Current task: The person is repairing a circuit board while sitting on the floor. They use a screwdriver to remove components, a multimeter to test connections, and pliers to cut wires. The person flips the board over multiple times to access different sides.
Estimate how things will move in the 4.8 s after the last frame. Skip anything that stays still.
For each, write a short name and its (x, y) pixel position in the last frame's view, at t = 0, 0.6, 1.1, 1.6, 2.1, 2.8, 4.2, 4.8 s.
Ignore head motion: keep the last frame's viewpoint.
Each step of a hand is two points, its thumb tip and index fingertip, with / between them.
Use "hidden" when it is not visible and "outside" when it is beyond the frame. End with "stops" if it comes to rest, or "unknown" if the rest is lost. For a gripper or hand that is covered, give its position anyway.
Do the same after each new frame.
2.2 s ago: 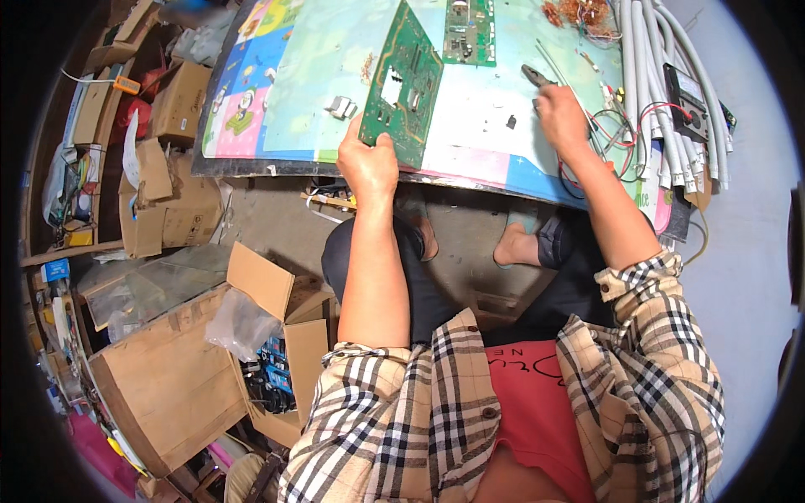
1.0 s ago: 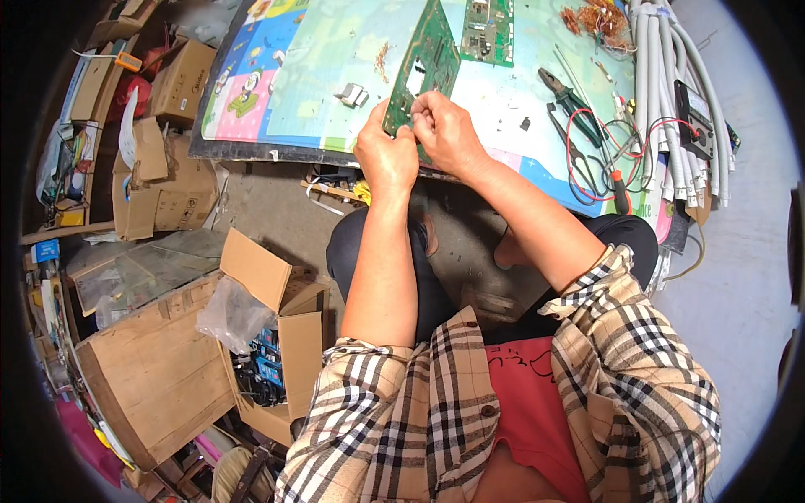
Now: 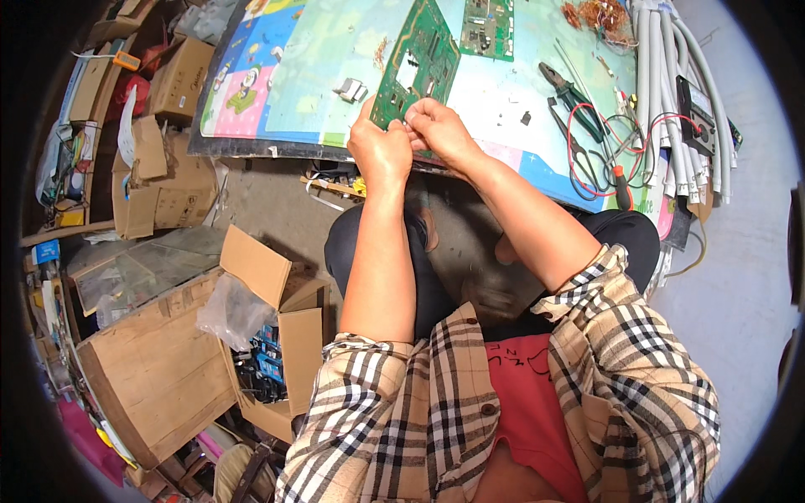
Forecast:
large green and yellow circuit board: (418, 69) (421, 68) (421, 68) (423, 76) (429, 62) (431, 60) (430, 59) (417, 78)
left hand: (394, 123)/(386, 99) (391, 128)/(388, 101) (394, 127)/(391, 102) (398, 124)/(391, 101) (405, 122)/(400, 103) (410, 124)/(405, 103) (408, 128)/(402, 103) (391, 118)/(384, 101)
right hand: (407, 112)/(406, 118) (403, 131)/(407, 124) (406, 136)/(408, 128) (503, 111)/(502, 108) (410, 97)/(415, 119) (414, 102)/(417, 117) (416, 107)/(421, 107) (507, 112)/(506, 117)

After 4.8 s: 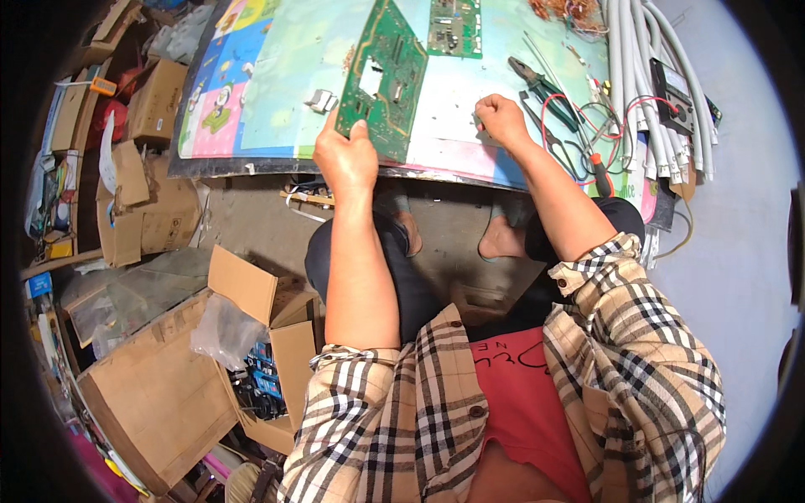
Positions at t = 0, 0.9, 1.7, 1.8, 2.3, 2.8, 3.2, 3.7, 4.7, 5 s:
large green and yellow circuit board: (384, 82) (334, 63) (304, 69) (296, 71) (210, 144) (213, 142) (214, 141) (313, 77) (429, 139) (426, 142)
long screwdriver with orange and black handle: (596, 160) (596, 160) (596, 160) (596, 160) (596, 160) (596, 160) (596, 160) (596, 160) (575, 141) (571, 135)
left hand: (360, 124)/(352, 108) (314, 122)/(310, 112) (294, 120)/(286, 109) (288, 120)/(278, 107) (227, 181)/(224, 178) (230, 183)/(224, 178) (228, 182)/(227, 179) (297, 139)/(287, 126) (439, 199)/(446, 177) (437, 200)/(437, 183)
right hand: (477, 108)/(477, 113) (464, 125)/(473, 110) (459, 112)/(463, 109) (443, 120)/(447, 119) (432, 126)/(433, 123) (367, 104)/(371, 100) (360, 112)/(357, 104) (492, 159)/(487, 162) (546, 137)/(552, 135) (554, 134)/(554, 134)

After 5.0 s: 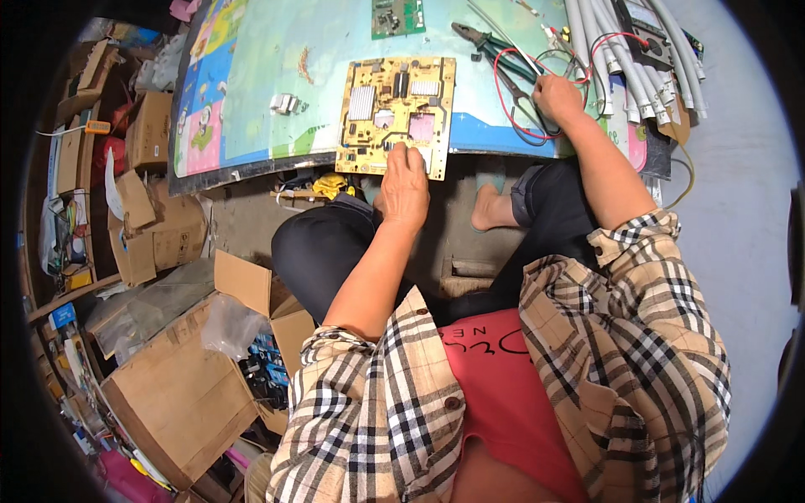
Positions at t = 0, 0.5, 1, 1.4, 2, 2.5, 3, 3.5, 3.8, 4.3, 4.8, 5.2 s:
large green and yellow circuit board: (398, 116) (396, 115) (394, 118) (396, 117) (403, 117) (413, 115) (422, 103) stops
black metal scissors: (516, 92) (516, 92) (516, 92) (516, 92) (516, 92) (516, 92) (502, 106) (506, 138) (493, 191) (491, 190) (491, 177) (484, 166)
long screwdriver with orange and black handle: (551, 86) (557, 101) (562, 109) stops
red multimeter test lead: (519, 88) (520, 85) (524, 76) (566, 73) (572, 68) (548, 89) stops
left hand: (418, 173)/(414, 155) (405, 172)/(408, 177) (370, 165)/(378, 165) (370, 165)/(377, 166) (389, 165)/(398, 162) (411, 162)/(425, 161) (450, 148)/(464, 163) (468, 144)/(436, 102) (461, 142)/(434, 104) (466, 142)/(436, 104) (465, 143)/(440, 105) (469, 141)/(444, 105)
right hand: (539, 91)/(541, 91) (520, 96)/(522, 95) (502, 101)/(516, 100) (564, 71)/(568, 75) (540, 66)/(528, 53) (545, 103)/(548, 98) (526, 129)/(542, 113) (538, 160)/(547, 167) (525, 214)/(537, 212) (522, 212)/(534, 205) (514, 198)/(526, 192) (520, 192)/(534, 185)

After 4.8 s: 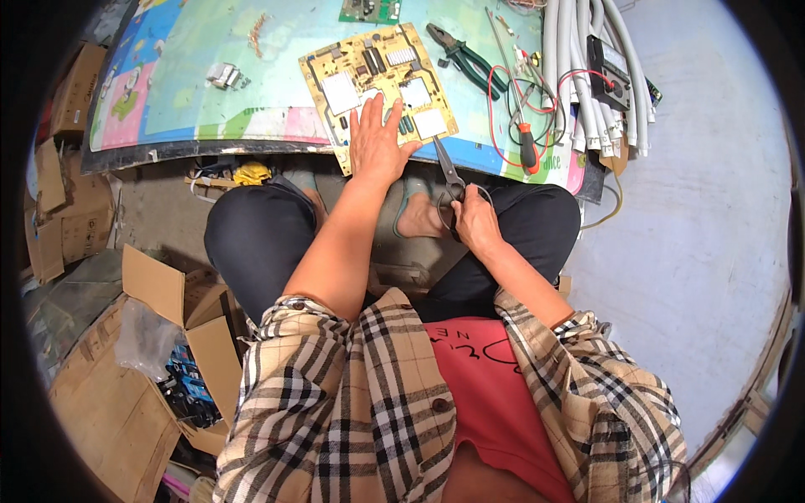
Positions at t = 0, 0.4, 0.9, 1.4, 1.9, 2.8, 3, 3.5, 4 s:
black metal scissors: (454, 185) (457, 174) (457, 168) (457, 173) (463, 176) (455, 171) (453, 170) (440, 180) (434, 179)
left hand: (416, 143)/(399, 101) (420, 142)/(402, 102) (424, 141)/(403, 102) (422, 141)/(404, 101) (421, 142)/(404, 101) (422, 141)/(405, 101) (421, 139)/(404, 100) (387, 103)/(365, 84) (385, 101)/(355, 81)
right hand: (455, 203)/(467, 198) (465, 199)/(479, 194) (475, 197)/(490, 186) (469, 199)/(481, 192) (456, 201)/(479, 190) (451, 188)/(472, 181) (454, 196)/(471, 184) (433, 211)/(450, 203) (428, 216)/(442, 210)

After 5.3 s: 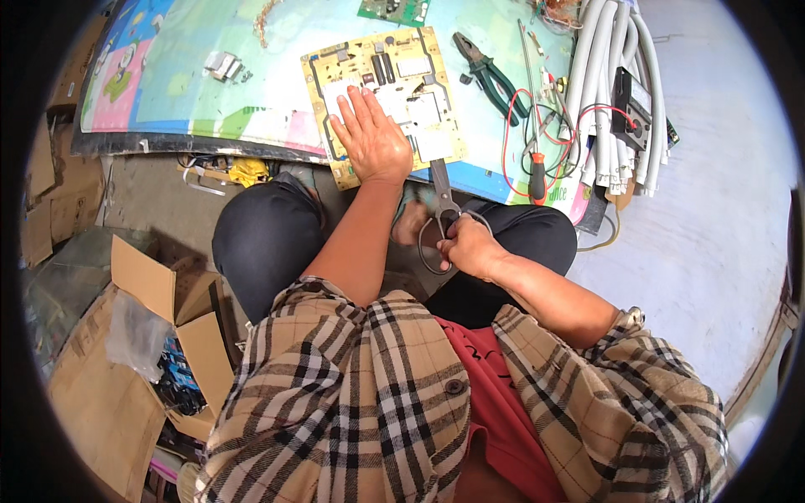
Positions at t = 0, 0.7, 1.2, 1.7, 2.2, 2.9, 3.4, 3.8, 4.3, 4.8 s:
large green and yellow circuit board: (382, 104) (383, 101) (389, 96) (385, 99) (387, 104) (427, 60) (430, 54) (424, 48) (415, 21) (409, 15)
black metal scissors: (445, 206) (438, 196) (446, 215) (472, 218) (476, 174) (486, 163) (478, 161) (473, 163) (469, 165) (463, 167)
left hand: (392, 118)/(366, 90) (390, 113)/(365, 86) (380, 111)/(366, 82) (354, 161)/(342, 147) (391, 175)/(382, 140) (362, 90)/(390, 64) (366, 76)/(393, 54) (360, 70)/(389, 47) (359, 8)/outside outside
right hand: (441, 245)/(454, 235) (429, 222)/(442, 214) (441, 241)/(457, 230) (463, 228)/(466, 233) (467, 192)/(473, 194) (469, 180)/(474, 177) (463, 180)/(468, 176) (459, 183)/(465, 181) (456, 185)/(465, 185) (452, 187)/(460, 186)

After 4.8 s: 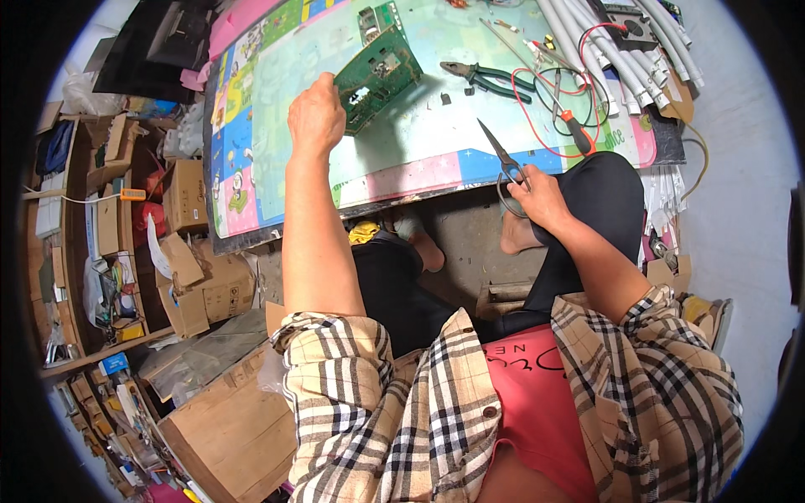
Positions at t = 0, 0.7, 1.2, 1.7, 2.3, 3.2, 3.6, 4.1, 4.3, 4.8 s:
large green and yellow circuit board: (376, 79) (378, 81) (396, 93) (403, 104) (418, 127) (423, 135) (425, 138) (423, 139) (423, 142) (418, 146)
black metal scissors: (508, 163) (507, 165) (506, 165) (508, 164) (509, 133) (503, 127) stops
green-handled pliers: (478, 75) (478, 75) (478, 75) (478, 75) (478, 75) (481, 77) (487, 69) outside (519, 76) (507, 188)
left hand: (335, 89)/(330, 84) (345, 94)/(333, 94) (364, 129)/(367, 122) (382, 140)/(386, 133) (420, 165)/(420, 163) (439, 183)/(440, 170) (449, 193)/(450, 168) (456, 190)/(450, 170) (465, 188)/(450, 168) (447, 191)/(438, 154)
right hand: (511, 186)/(523, 183) (511, 188)/(525, 186) (512, 189)/(525, 185) (515, 189)/(527, 183) (527, 158)/(533, 144) (501, 95)/(508, 72) (490, 74)/(515, 82) (519, 3)/(512, 5) (540, 77)/(523, 88) (529, 217)/(522, 212)

